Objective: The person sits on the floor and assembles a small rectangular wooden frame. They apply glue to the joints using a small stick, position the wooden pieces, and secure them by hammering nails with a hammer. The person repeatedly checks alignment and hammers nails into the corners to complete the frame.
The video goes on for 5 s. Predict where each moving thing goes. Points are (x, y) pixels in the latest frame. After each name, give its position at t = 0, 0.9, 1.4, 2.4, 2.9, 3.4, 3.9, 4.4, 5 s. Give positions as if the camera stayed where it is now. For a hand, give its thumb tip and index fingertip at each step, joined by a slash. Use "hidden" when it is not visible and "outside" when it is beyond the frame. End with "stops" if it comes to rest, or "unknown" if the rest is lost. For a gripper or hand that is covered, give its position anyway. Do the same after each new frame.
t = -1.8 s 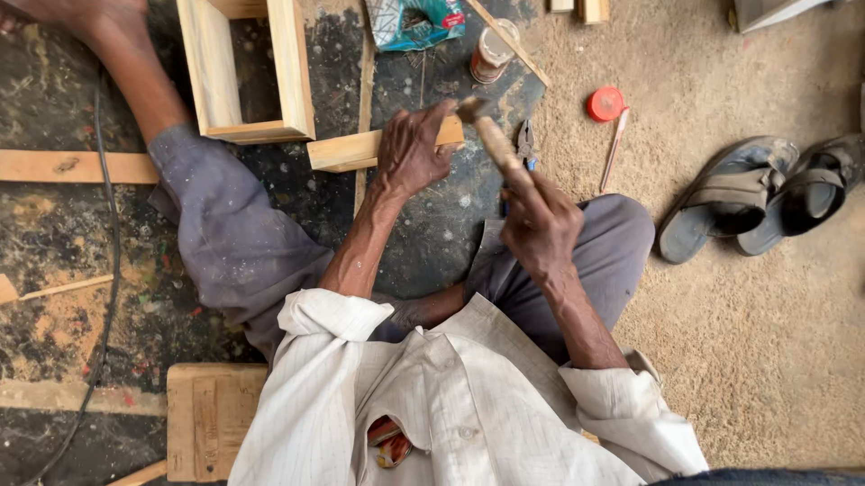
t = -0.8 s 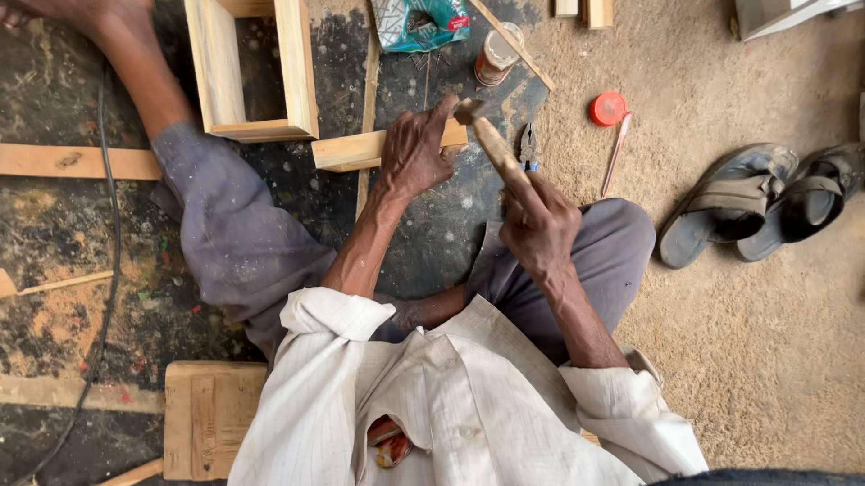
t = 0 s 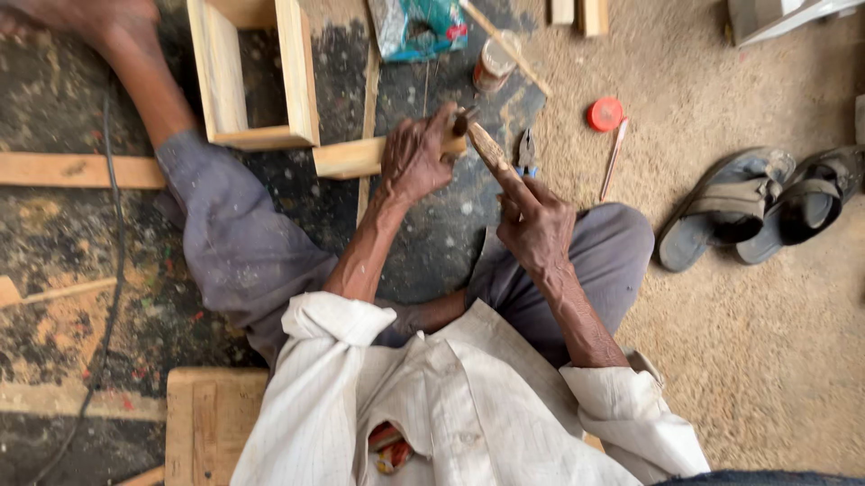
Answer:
wooden-handled hammer: (497, 163) (499, 158) (491, 156) (449, 204) stops
small narrow wooden frame: (388, 154) (388, 153) (391, 148) (423, 152) (426, 170) (427, 170) (425, 162) (427, 167) (434, 171)
left hand: (450, 158)/(450, 103) (447, 156)/(448, 100) (452, 149)/(453, 97) (351, 164)/(356, 152) (358, 193)/(355, 171) (358, 194)/(356, 171) (357, 187)/(354, 165) (357, 193)/(351, 168) (360, 154)/(365, 176)
right hand: (512, 196)/(506, 168) (511, 193)/(505, 167) (512, 191)/(504, 165) (494, 145)/(493, 129) (501, 173)/(503, 155) (504, 171)/(503, 153) (499, 161)/(501, 136) (497, 167)/(496, 145) (502, 175)/(502, 154)

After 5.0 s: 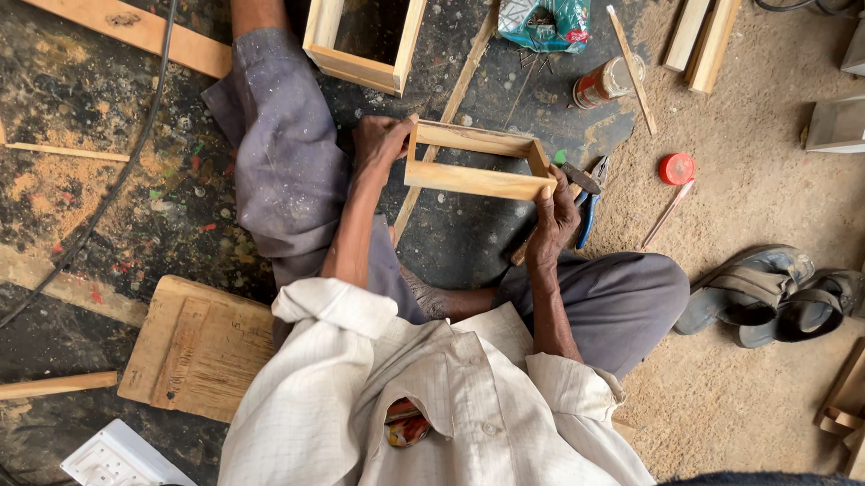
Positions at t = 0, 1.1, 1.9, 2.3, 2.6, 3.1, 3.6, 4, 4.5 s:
small narrow wooden frame: (480, 161) (465, 176) (462, 172) (473, 162) (480, 151) (479, 144) stops
left hand: (410, 117)/(407, 140) (397, 150)/(386, 152) (382, 139)/(384, 151) (412, 180)/(386, 120) (421, 157)/(407, 128) (421, 140)/(403, 121) (424, 140)/(408, 120) (426, 139)/(412, 121) (411, 122)/(388, 110)
right hand: (548, 188)/(552, 168) (521, 205)/(530, 189) (513, 201)/(525, 187) (532, 181)/(540, 167) (544, 165)/(547, 152) (550, 152)/(549, 141) (555, 152)/(552, 141) (556, 152)/(553, 141) (539, 144)/(548, 136)

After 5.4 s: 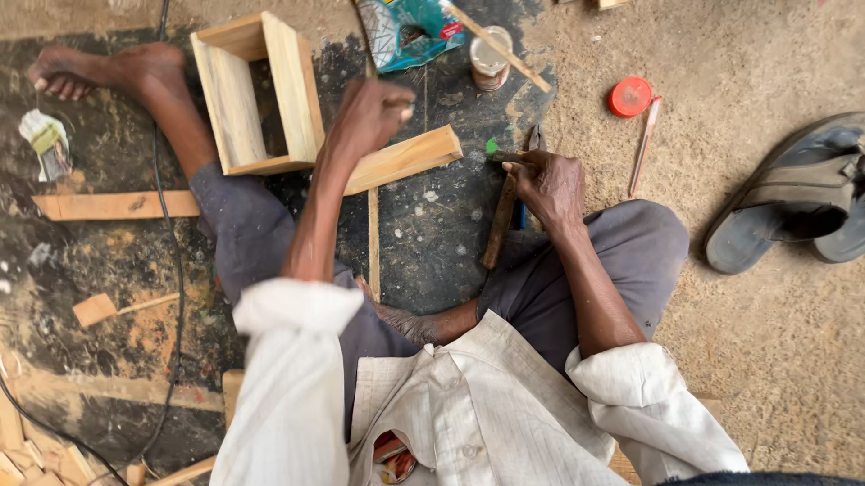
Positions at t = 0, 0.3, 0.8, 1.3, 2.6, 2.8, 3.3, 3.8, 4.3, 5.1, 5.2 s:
wooden-handled hammer: (504, 208) (504, 208) (504, 208) (504, 208) (504, 208) (504, 208) (504, 208) (504, 208) (522, 188) (503, 168) (489, 172)
left hand: (393, 109)/(405, 95) (419, 88)/(430, 65) (426, 87)/(442, 71) (447, 74)/(454, 63) (442, 87)/(446, 95) (446, 82)/(447, 82) (436, 84)/(447, 87) (424, 84)/(434, 86) (476, 118)/(478, 110) (492, 120)/(479, 96) (492, 120)/(477, 97)
right hand: (522, 166)/(522, 157) (506, 173)/(516, 165) (511, 178)/(522, 167) (517, 175)/(531, 163) (512, 180)/(526, 167) (513, 180)/(527, 168) (511, 178)/(526, 165) (517, 177)/(539, 166) (539, 187)/(552, 152) (554, 171)/(578, 127) (548, 172)/(567, 129)

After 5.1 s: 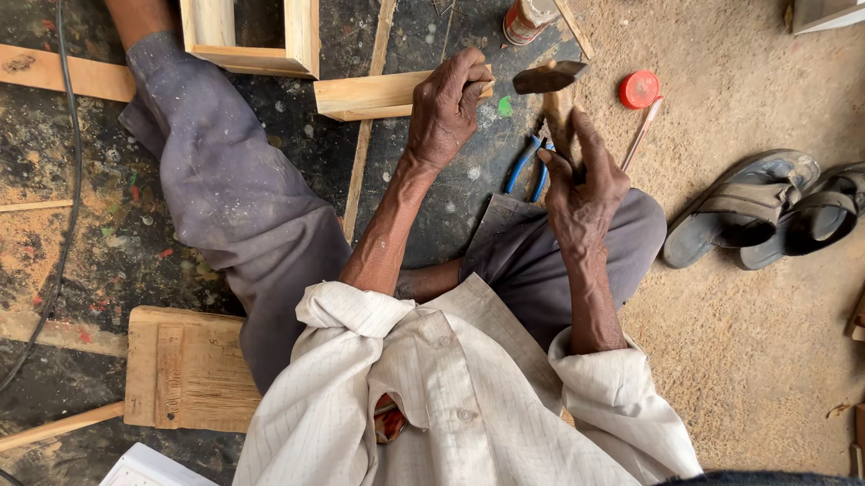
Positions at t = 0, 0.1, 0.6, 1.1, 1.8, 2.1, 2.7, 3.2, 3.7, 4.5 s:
wooden-handled hammer: (560, 124) (553, 123) (540, 117) (539, 115) (538, 117) (545, 117) (528, 122) (548, 110) (533, 115) (529, 117)
left hand: (485, 83)/(481, 53) (485, 83)/(480, 54) (486, 83)/(481, 56) (485, 85)/(479, 61) (481, 93)/(483, 46) (479, 91)/(479, 46) (479, 91)/(480, 49) (478, 90)/(476, 35) stops
right hand: (542, 150)/(579, 110) (539, 149)/(571, 109) (529, 140)/(558, 100) (536, 141)/(551, 107) (536, 140)/(554, 105) (552, 136)/(559, 103) (542, 148)/(545, 109) (544, 136)/(561, 99) (539, 136)/(538, 102) (542, 140)/(538, 109)

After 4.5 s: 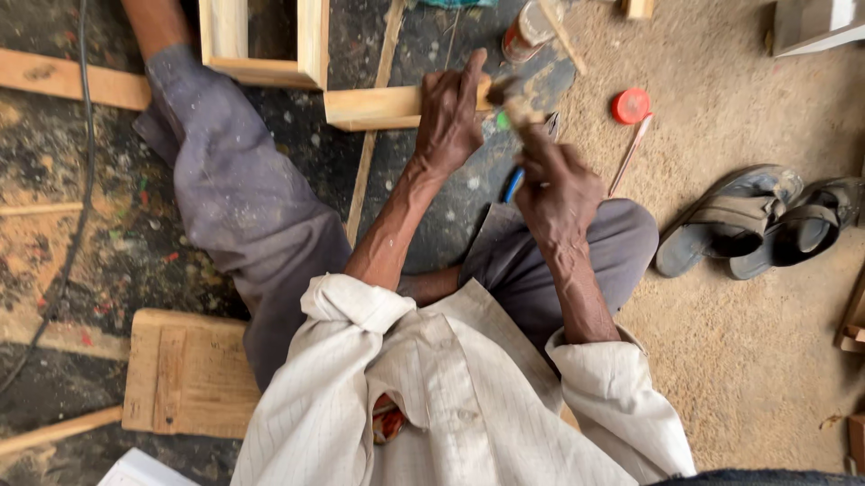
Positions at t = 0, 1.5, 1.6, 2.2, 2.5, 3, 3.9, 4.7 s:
wooden-handled hammer: (526, 131) (542, 123) (523, 128) (522, 125) (530, 124) (532, 121) (444, 188) (468, 176)
small narrow wooden frame: (408, 105) (411, 104) (410, 104) (410, 104) (410, 105) (409, 102) (387, 103) (380, 131)
left hand: (469, 100)/(474, 49) (470, 102)/(480, 51) (469, 101)/(479, 51) (473, 106)/(479, 53) (468, 101)/(478, 48) (471, 98)/(482, 34) (338, 107)/(345, 92) (398, 63)/(415, 54)
right hand: (538, 153)/(535, 124) (538, 149)/(541, 115) (539, 157)/(533, 122) (537, 163)/(535, 120) (532, 150)/(533, 119) (534, 145)/(542, 113) (441, 198)/(450, 174) (466, 192)/(477, 170)

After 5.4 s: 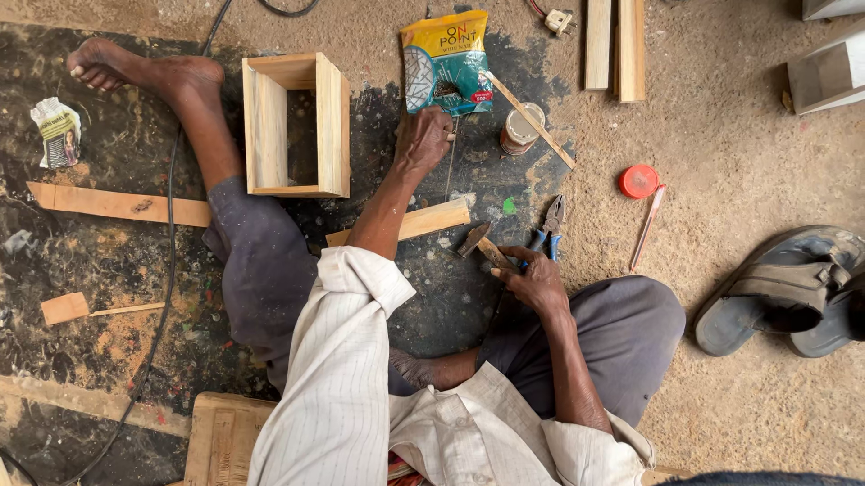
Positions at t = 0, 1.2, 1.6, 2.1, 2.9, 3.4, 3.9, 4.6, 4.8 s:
wooden-handled hammer: (496, 257) (531, 216) (560, 193) (534, 192) (534, 189) (541, 186) (534, 195) stops
small narrow wooden frame: (401, 225) (409, 204) (411, 208) stops
left hand: (448, 129)/(452, 124) (477, 158)/(483, 142) (483, 165)/(480, 152) (484, 168)/(478, 155) (484, 170)/(476, 156) (487, 172)/(476, 155) (479, 189)/(485, 162) stops
right hand: (496, 273)/(505, 250) (528, 229)/(537, 203) (552, 215)/(573, 183) (535, 210)/(546, 178) (530, 210)/(535, 181) (551, 210)/(547, 179) (542, 211)/(544, 184) (533, 208)/(533, 183) (536, 214)/(527, 185)

